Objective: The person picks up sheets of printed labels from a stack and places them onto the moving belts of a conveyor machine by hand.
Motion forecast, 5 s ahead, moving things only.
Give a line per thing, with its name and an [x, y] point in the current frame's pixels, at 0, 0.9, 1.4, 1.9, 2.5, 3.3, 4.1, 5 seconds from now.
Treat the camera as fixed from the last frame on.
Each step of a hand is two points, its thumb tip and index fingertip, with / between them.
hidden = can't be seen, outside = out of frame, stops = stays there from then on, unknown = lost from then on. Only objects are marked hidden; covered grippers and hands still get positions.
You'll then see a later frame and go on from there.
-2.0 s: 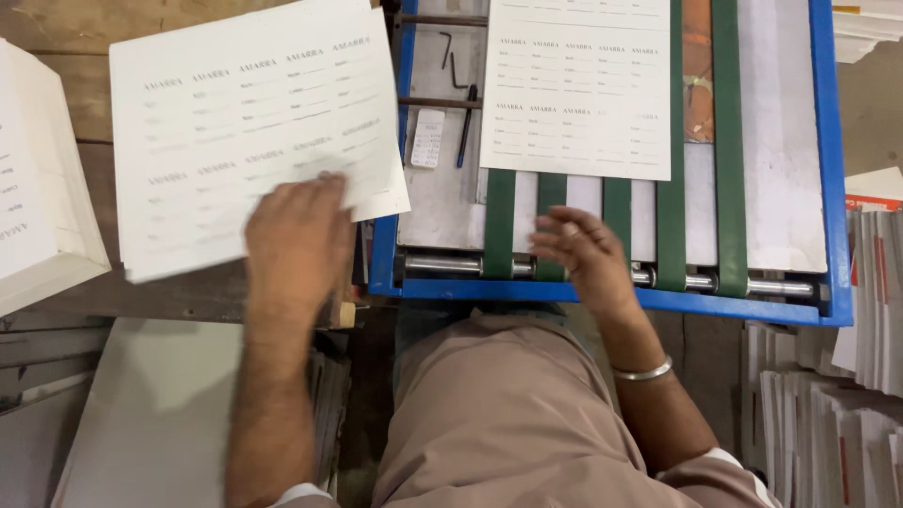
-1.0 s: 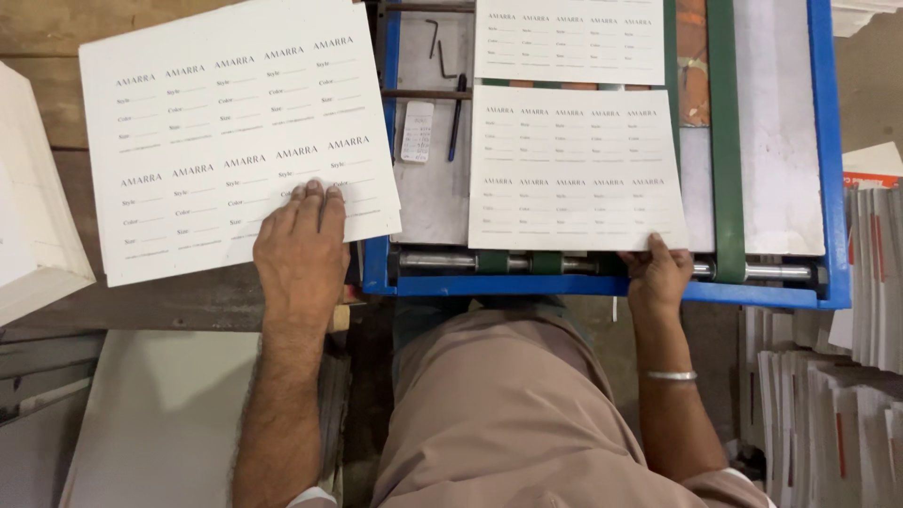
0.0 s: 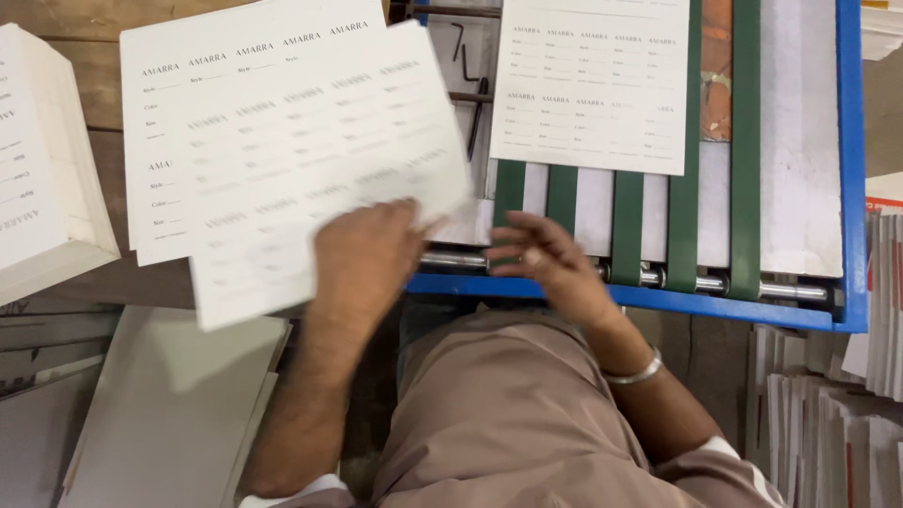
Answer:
printed label sheet: [325, 176] [597, 189] [596, 138] [611, 98] [611, 98] hidden hidden hidden
printed label sheet: [226, 78] [280, 133] [284, 120] [437, 159] [606, 200] [595, 140] [622, 81] hidden
printed label sheet: hidden hidden hidden [221, 148] [268, 142] [273, 151] [441, 156] [607, 123]
left hand: [432, 226]/[410, 206] [367, 211]/[352, 188] [366, 211]/[344, 181] [512, 272]/[508, 223] [374, 210]/[377, 187] [376, 234]/[372, 197] [474, 250]/[431, 179] [308, 193]/[252, 163]
right hand: [526, 247]/[513, 217] [662, 257]/[662, 252] [643, 215]/[630, 212] [528, 234]/[519, 217] [663, 259]/[672, 250] [643, 221]/[633, 220] [580, 203]/[570, 202] [689, 195]/[689, 203]

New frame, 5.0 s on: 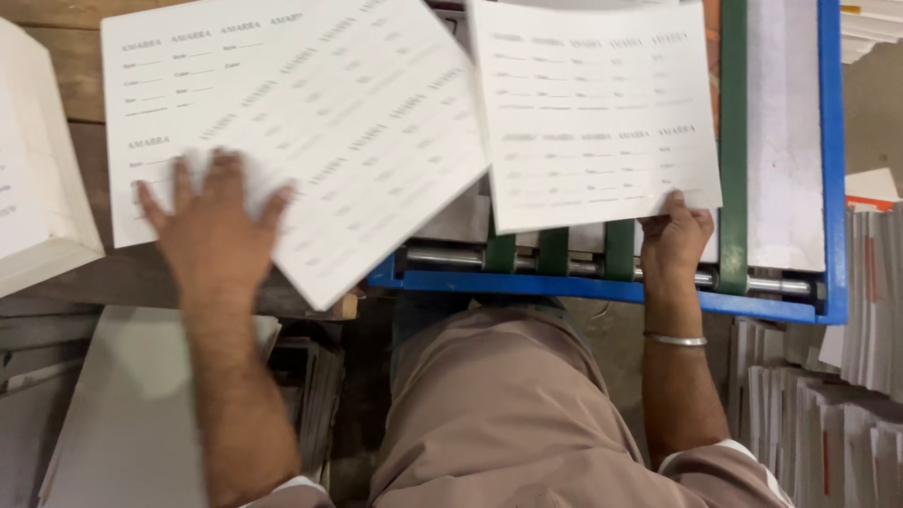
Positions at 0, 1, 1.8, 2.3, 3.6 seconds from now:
printed label sheet: [595, 116] [579, 75] [580, 38] hidden hidden
printed label sheet: [346, 144] [241, 147] [593, 150] [582, 127] [580, 27]
printed label sheet: hidden hidden [247, 125] [246, 126] [584, 169]
left hand: [292, 188]/[232, 157] [297, 226]/[296, 208] [346, 207]/[334, 165] [352, 224]/[342, 191] [341, 220]/[341, 193]
right hand: [675, 187]/[675, 195] [639, 153]/[629, 153] [664, 226]/[663, 222] [648, 192]/[637, 188] [661, 244]/[659, 245]

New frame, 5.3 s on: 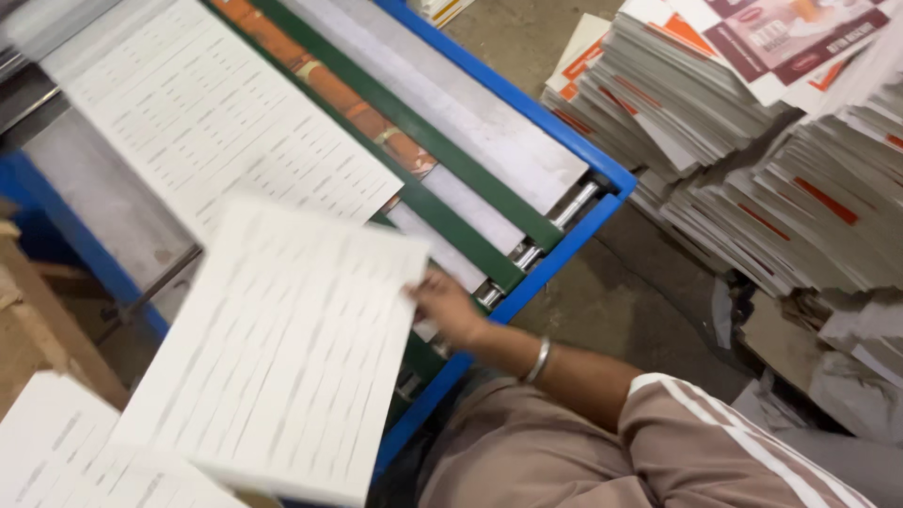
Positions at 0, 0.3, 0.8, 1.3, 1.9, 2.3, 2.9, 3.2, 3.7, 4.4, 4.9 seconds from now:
printed label sheet: [275, 346] [396, 249] [338, 243] [307, 223] [51, 399] [51, 399] [51, 399] hidden hidden hidden hidden
printed label sheet: [78, 459] outside outside outside outside [329, 290] [285, 278] [197, 309] [197, 309] [197, 309] hidden
printed label sheet: hidden hidden hidden hidden outside outside outside outside [166, 450] [379, 251] [331, 220]
left hand: [247, 489]/[210, 461] outside/[206, 504] outside outside [357, 422]/[298, 402] outside/[190, 497] [243, 499]/[200, 495] outside/[206, 498] [348, 414]/[305, 391] [240, 495]/[199, 487] outside/[195, 495]
right hand: [408, 287]/[402, 280] [494, 244]/[494, 242] [448, 232]/[440, 232] [417, 223]/[410, 226] [373, 319]/[364, 319] [466, 227]/[460, 218] [434, 218]/[427, 223] [427, 240]/[421, 241] [355, 372]/[335, 370] [486, 233]/[485, 236] [435, 211]/[428, 216]

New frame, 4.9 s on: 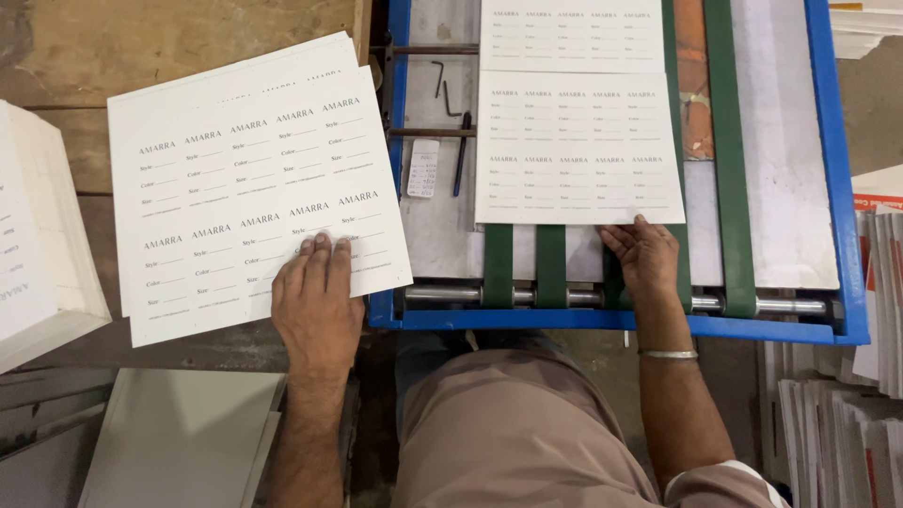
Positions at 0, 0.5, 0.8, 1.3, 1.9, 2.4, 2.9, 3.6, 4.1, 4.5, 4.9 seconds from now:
printed label sheet: [578, 147] [563, 104] [563, 104] [563, 104] hidden hidden hidden hidden hidden hidden hidden
printed label sheet: [261, 205] [310, 210] [410, 199] [584, 197] [580, 147] [571, 113] [571, 113] hidden hidden hidden hidden
printed label sheet: hidden [157, 176] [157, 176] [240, 185] [258, 195] [360, 203] [576, 174] [575, 171] [554, 131] stops
printed label sheet: hidden hidden hidden hidden hidden [169, 194] [246, 178] [259, 199] [271, 200] [432, 190] [591, 195]
printed label sheet: hidden hidden hidden hidden hidden hidden hidden hidden [120, 206] [120, 206] [238, 189]
left hand: [341, 272]/[342, 242] [389, 279]/[391, 229] [460, 288]/[432, 236] [357, 249]/[356, 233] [367, 275]/[360, 247] [439, 280]/[437, 243] [373, 259]/[356, 223] [366, 272]/[362, 250] [373, 273]/[372, 239] [454, 288]/[438, 252] [369, 258]/[351, 228]
right hand: [641, 215]/[628, 213] [528, 271]/[512, 251] [554, 237]/[546, 230] [665, 265]/[664, 259] [638, 218]/[627, 212] [515, 276]/[501, 257] [662, 239]/[665, 243] [639, 230]/[631, 226] [557, 262]/[544, 246] [568, 243]/[561, 233] [671, 253]/[679, 256]

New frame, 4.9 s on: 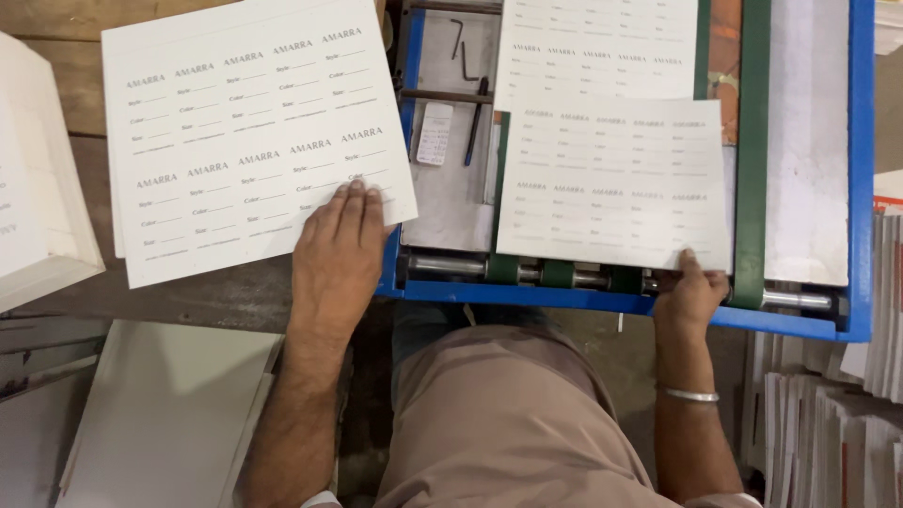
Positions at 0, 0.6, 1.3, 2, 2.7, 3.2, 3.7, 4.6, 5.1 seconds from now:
printed label sheet: [614, 183] [601, 156] [600, 99] [600, 99] hidden hidden hidden hidden hidden
printed label sheet: [258, 141] [269, 159] [333, 169] [604, 184] [601, 143] [607, 101] [607, 101] hidden hidden
printed label sheet: hidden hidden [159, 153] [266, 151] [277, 157] [403, 172] [602, 164] [603, 144] [606, 29]
printed label sheet: hidden hidden hidden hidden hidden [199, 164] [274, 153] [275, 159] [352, 165]
left hand: [386, 227]/[370, 194] [382, 242]/[372, 217] [407, 251]/[409, 206] [361, 226]/[359, 194] [369, 251]/[367, 215] [488, 270]/[485, 228] [381, 234]/[373, 192] [362, 252]/[351, 209] [411, 253]/[403, 207]
right hand: [688, 250]/[696, 254] [664, 221]/[658, 217] [540, 264]/[523, 240] [687, 249]/[696, 237] [666, 221]/[658, 218] [524, 263]/[508, 237] [679, 231]/[683, 228] [651, 223]/[639, 218] [537, 255]/[522, 240]

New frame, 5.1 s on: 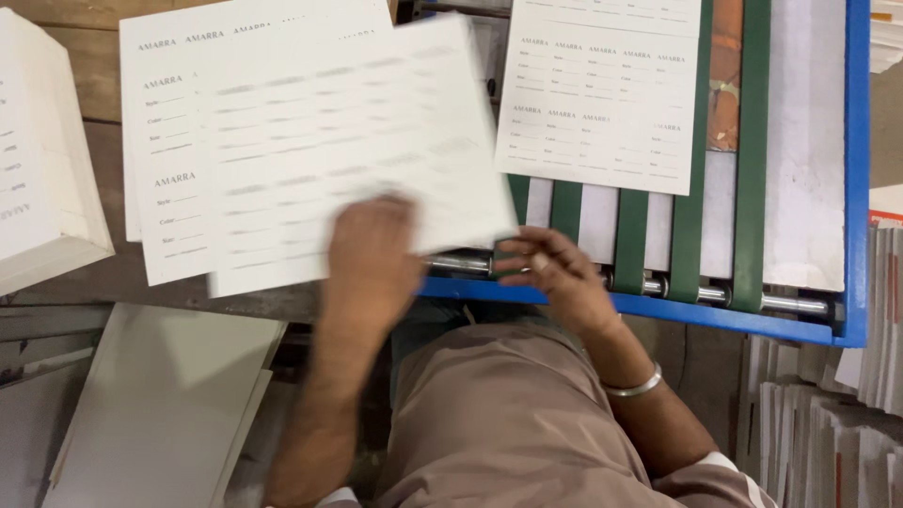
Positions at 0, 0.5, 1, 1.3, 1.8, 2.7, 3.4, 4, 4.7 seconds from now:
printed label sheet: [360, 158] [569, 165] [602, 178] [605, 157] [620, 21] [620, 21] [620, 21] hidden hidden
printed label sheet: [176, 162] [277, 149] [274, 141] [270, 152] [254, 167] [614, 173] [608, 149] [609, 111] [609, 111]
printed label sheet: hidden hidden hidden hidden hidden [257, 147] [258, 142] [255, 150] [568, 167]
printed label sheet: hidden hidden hidden hidden hidden hidden hidden [398, 171] [260, 155]
left hand: [416, 248]/[408, 202] [394, 230]/[374, 189] [367, 214]/[363, 196] [373, 223]/[363, 196] [379, 231]/[354, 202] [419, 245]/[397, 195] [375, 223]/[357, 189] [321, 233]/[317, 189] [376, 237]/[357, 191]
right hand: [539, 253]/[524, 238] [660, 226]/[664, 225] [659, 247]/[660, 238] [658, 218]/[648, 211] [627, 247]/[617, 242] [683, 237]/[691, 228] [656, 219]/[649, 210] [633, 228]/[621, 220] [665, 234]/[663, 229]

